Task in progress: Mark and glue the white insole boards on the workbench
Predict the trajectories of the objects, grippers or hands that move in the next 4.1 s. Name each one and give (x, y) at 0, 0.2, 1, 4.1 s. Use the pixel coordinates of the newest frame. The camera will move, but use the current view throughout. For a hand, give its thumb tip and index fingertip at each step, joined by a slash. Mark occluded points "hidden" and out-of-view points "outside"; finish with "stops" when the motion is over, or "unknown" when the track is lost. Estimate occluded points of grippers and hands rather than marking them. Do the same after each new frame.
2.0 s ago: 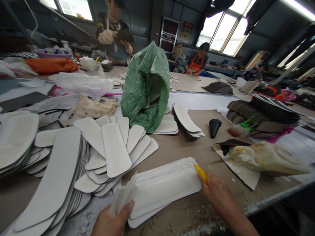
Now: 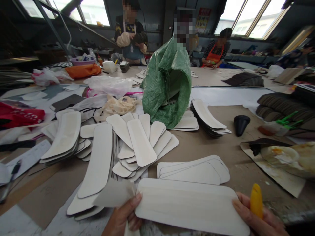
yellow-handled glue brush: hidden hidden (200, 186) (230, 185)
bunch of thin translucent strips: (118, 195) (117, 192) (143, 190) (138, 203)
white insole board: (190, 206) (186, 206) (123, 146) (123, 146)
left hand: (142, 193)/(135, 212) (141, 195)/(134, 217) (154, 194)/(150, 213) (154, 205)/(152, 207)

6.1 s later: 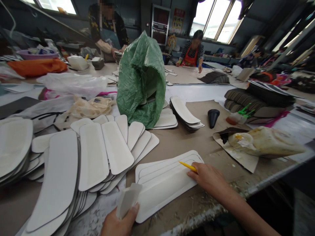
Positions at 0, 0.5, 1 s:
yellow-handled glue brush: (190, 168) (191, 166) (203, 165)
right hand: (191, 171)/(193, 173) (195, 169)/(197, 171) (200, 167)/(199, 170)

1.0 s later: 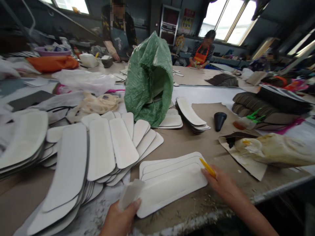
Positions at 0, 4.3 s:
yellow-handled glue brush: (208, 168) (205, 189)
bunch of thin translucent strips: (130, 195) (136, 194)
white insole board: (172, 187) (100, 133)
thin translucent strip: (172, 188) (100, 133)
left hand: (141, 198)/(133, 213) (147, 196)/(144, 219)
right hand: (205, 169)/(203, 173) (198, 184)/(194, 184)

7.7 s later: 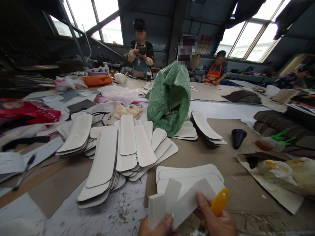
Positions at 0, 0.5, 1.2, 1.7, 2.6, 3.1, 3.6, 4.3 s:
yellow-handled glue brush: (218, 205) (205, 191) (165, 181) (194, 184) (206, 184) (208, 182) (231, 185) (244, 193)
bunch of thin translucent strips: hidden (144, 189) (147, 189) (150, 188) (152, 186) (151, 186) (145, 188) (136, 190)
white insole board: (190, 184) (190, 184) (190, 184) (186, 193) (189, 193) (188, 193) (187, 198) (188, 197)
thin translucent strip: (192, 201) (197, 201) (181, 188) (181, 193) (184, 196) (185, 196) (187, 198) (189, 198)
right hand: (194, 193)/(194, 201) (196, 194)/(203, 205) (167, 191)/(171, 190) (193, 191)/(196, 194) (210, 187)/(210, 190) (213, 185)/(215, 188) (221, 183)/(225, 195) (220, 185)/(222, 199)

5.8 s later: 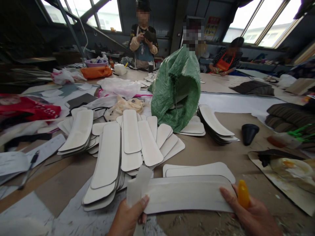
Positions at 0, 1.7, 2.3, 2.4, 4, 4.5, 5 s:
yellow-handled glue brush: (244, 196) (234, 180) (209, 181) (219, 184) (245, 209) (243, 207) (216, 199)
bunch of thin translucent strips: (138, 188) (154, 180) (167, 175) (167, 179) hidden hidden (164, 185)
white insole board: (188, 194) (147, 143) stops
thin translucent strip: (188, 194) (147, 143) (147, 143) (147, 143) hidden hidden hidden
left hand: (150, 193)/(144, 213) (172, 186)/(166, 193) (174, 182)/(170, 199) (174, 185)/(171, 204) unknown
right hand: (220, 188)/(227, 206) (244, 167)/(235, 172) (206, 175)/(203, 179) (213, 177)/(210, 180) (235, 201)/(227, 192) (232, 201)/(225, 191) (213, 196)/(208, 195)

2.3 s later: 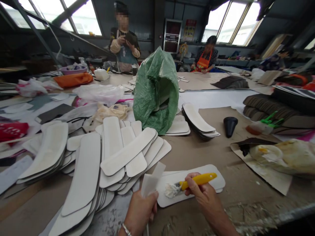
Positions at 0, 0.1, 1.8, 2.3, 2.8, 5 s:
yellow-handled glue brush: (192, 182) (201, 183) (226, 205) (223, 204) (198, 200) hidden
bunch of thin translucent strips: (151, 183) (151, 187) hidden hidden (148, 195) hidden
right hand: (188, 176)/(187, 181) (195, 178)/(194, 180) (216, 199)/(209, 190) (214, 199)/(207, 190) (195, 199)/(191, 197) unknown

